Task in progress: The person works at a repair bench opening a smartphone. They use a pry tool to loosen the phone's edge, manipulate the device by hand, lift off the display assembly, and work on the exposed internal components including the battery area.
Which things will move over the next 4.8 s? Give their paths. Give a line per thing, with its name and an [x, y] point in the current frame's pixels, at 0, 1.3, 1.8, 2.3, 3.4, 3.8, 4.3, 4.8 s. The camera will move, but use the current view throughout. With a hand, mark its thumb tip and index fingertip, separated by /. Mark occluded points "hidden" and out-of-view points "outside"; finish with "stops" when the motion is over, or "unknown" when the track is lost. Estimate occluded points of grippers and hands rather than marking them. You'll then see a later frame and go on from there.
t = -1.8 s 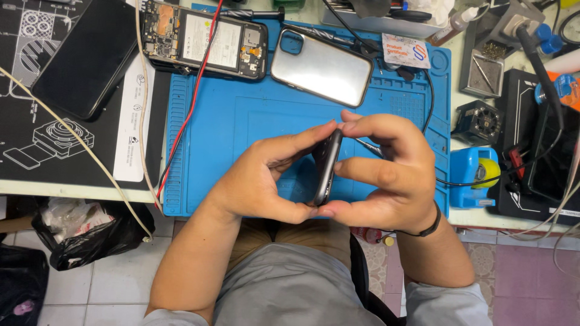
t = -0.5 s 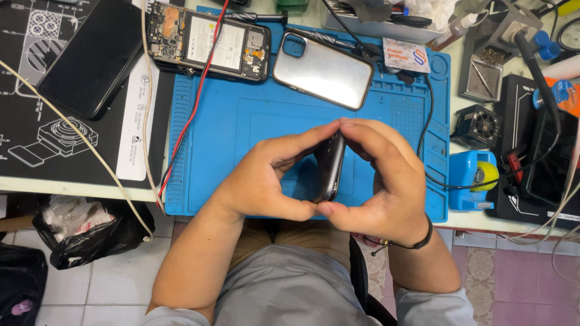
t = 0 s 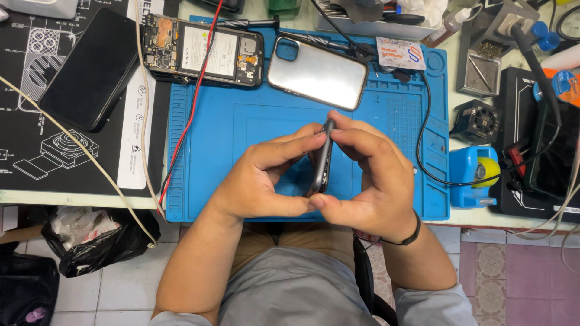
black smartphone: [321, 160] [311, 159] [308, 158] [308, 155] [312, 156] [308, 152] [318, 145] [320, 146]
left hand: [312, 209]/[323, 138] [315, 178]/[309, 107] [312, 160]/[295, 96] [297, 127]/[279, 92] [297, 124]/[279, 93] [287, 117]/[281, 87] [315, 156]/[295, 84] [329, 181]/[319, 122]
right hand: [313, 198]/[340, 131] [317, 167]/[333, 121] [314, 185]/[319, 130] [315, 158]/[311, 130] [319, 156]/[313, 136] [315, 151]/[317, 137] [323, 185]/[318, 104] [304, 187]/[343, 123]

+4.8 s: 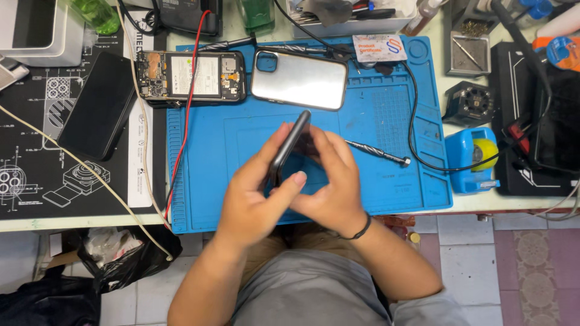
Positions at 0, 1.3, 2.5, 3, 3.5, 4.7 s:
black smartphone: [290, 149] [271, 157] [270, 158] [269, 162] stops
left hand: [301, 181]/[285, 127] [307, 161]/[222, 111] [303, 167]/[225, 116] [303, 170]/[229, 121] [303, 170]/[228, 131] [305, 175]/[226, 135]
right hand: [282, 189]/[308, 125] [305, 199]/[317, 159] [307, 198]/[308, 157] [293, 191]/[305, 155] [297, 175]/[301, 156] [270, 194]/[275, 162]

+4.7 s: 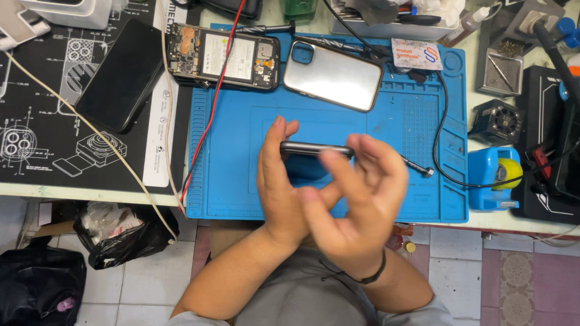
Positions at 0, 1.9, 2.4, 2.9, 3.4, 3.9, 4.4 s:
black smartphone: [313, 159] [300, 164] [290, 171] [291, 173] [289, 175] [280, 175] [277, 174]
left hand: [347, 174]/[277, 123] [298, 312]/[311, 283] unknown
right hand: [314, 189]/[332, 158] [310, 205]/[320, 149] [292, 205]/[307, 156] [300, 202]/[306, 161] [300, 205]/[304, 163] [298, 203]/[302, 164] [291, 204]/[298, 167]

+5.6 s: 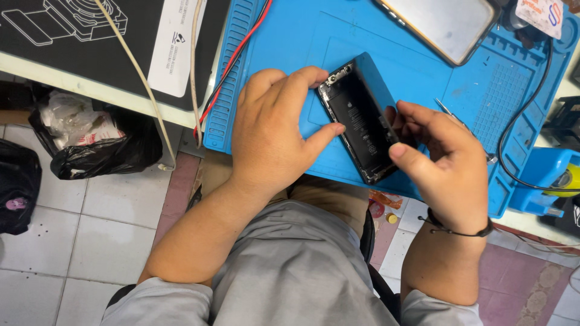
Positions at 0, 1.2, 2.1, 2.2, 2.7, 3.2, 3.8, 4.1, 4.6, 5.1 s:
black smartphone: [365, 118] [389, 117] [400, 110] [400, 111] [412, 102] [419, 100] [415, 96] [418, 96] stops
left hand: [338, 130]/[323, 77] [390, 96]/[393, 13] [410, 77]/[437, 45] [411, 77]/[437, 44] [412, 68]/[432, 26] [411, 68]/[427, 29] [421, 65]/[427, 33] [428, 62]/[431, 34] [424, 61]/[430, 28] [432, 57]/[437, 25]
right hand: [392, 149]/[402, 106] [460, 111]/[441, 120] [386, 185]/[520, 144] [376, 185]/[515, 153] [405, 166]/[521, 125] [417, 159]/[508, 110] [424, 147]/[486, 109] stops

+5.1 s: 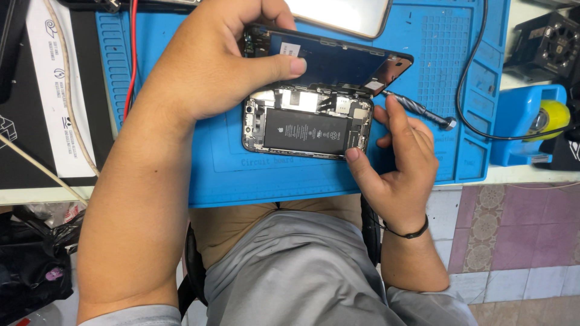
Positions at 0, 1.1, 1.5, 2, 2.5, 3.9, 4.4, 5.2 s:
black smartphone: [314, 106] [317, 105] [321, 103] [319, 99] [319, 97] [292, 95] [296, 97] [310, 96]
left hand: [301, 68]/[289, 34] [304, 68]/[293, 37] [307, 67]/[295, 36] [308, 64]/[296, 37] [298, 63]/[284, 42] [279, 60]/[271, 29] [277, 61]/[268, 30] [291, 65]/[276, 39]
right hand: [350, 149]/[393, 95] [344, 154]/[370, 112] [317, 156]/[347, 105] [324, 149]/[351, 105] [340, 134]/[356, 112] [316, 143]/[318, 110] [343, 110]/[353, 104] [369, 80]/[389, 69]

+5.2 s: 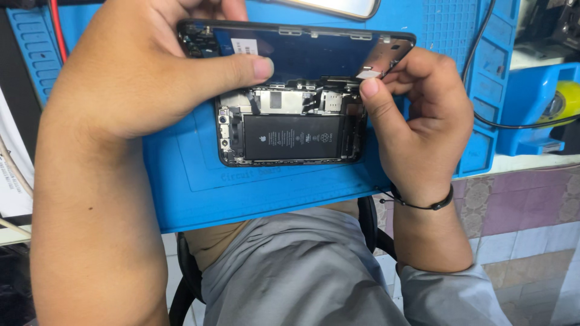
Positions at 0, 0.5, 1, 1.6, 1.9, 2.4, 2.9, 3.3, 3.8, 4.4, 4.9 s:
black smartphone: [294, 107] [299, 105] [311, 103] [311, 103] [306, 104] [297, 110] [287, 109] [284, 110] [283, 111] stops
left hand: [265, 72]/[242, 38] [273, 66]/[253, 29] [275, 66]/[257, 22] [275, 69]/[267, 37] [275, 68]/[266, 37] [271, 71]/[262, 37] [263, 69]/[250, 34] [262, 75]/[249, 41] [259, 76]/[249, 42] [256, 81]/[246, 42] [257, 76]/[248, 42]
right hand: [365, 80]/[389, 65] [369, 80]/[394, 57] [375, 78]/[398, 68] [377, 76]/[400, 71] [377, 79]/[412, 59] [329, 127]/[338, 115] [308, 124]/[317, 114] [304, 125]/[315, 115] stops

